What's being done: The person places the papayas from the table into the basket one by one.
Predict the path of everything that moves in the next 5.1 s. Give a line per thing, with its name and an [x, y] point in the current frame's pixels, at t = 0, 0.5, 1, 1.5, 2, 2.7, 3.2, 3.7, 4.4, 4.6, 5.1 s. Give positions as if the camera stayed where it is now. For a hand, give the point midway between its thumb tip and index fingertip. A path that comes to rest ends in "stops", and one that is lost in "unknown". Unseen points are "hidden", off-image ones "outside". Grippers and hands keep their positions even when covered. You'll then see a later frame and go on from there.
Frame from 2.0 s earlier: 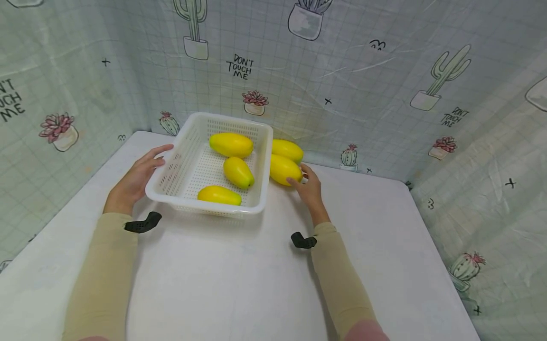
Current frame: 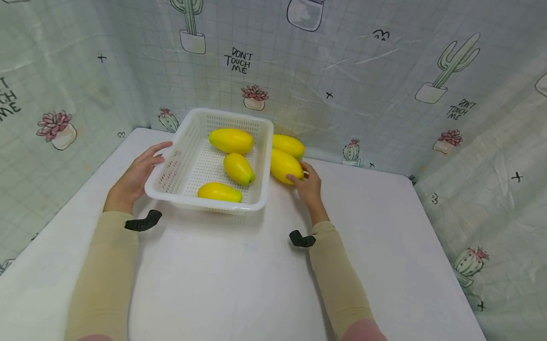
yellow papaya: [285, 166] [287, 165] [288, 162] [292, 159] [291, 151] [289, 147] [287, 147] [282, 147] [279, 148] stops
right hand: [292, 168] [294, 168] [298, 166] [300, 163] [301, 158] [301, 154] [299, 154] [296, 154] [295, 151] stops

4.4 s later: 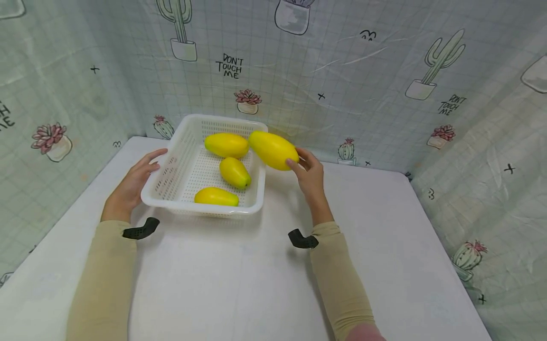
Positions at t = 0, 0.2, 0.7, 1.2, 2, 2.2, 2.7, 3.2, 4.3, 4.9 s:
yellow papaya: [273, 151] [273, 150] [270, 150] [266, 148] [260, 146] [248, 148] [222, 165] stops

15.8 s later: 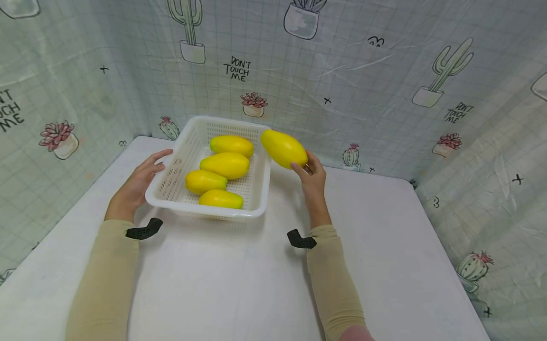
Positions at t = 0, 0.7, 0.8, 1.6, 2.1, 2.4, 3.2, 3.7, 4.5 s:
yellow papaya: [284, 149] [282, 150] [282, 151] [279, 151] [276, 152] [275, 152] [272, 153] [270, 153] [246, 174]
right hand: [298, 156] [297, 155] [297, 155] [295, 153] [292, 153] [292, 153] [293, 152] [291, 153] [286, 152]

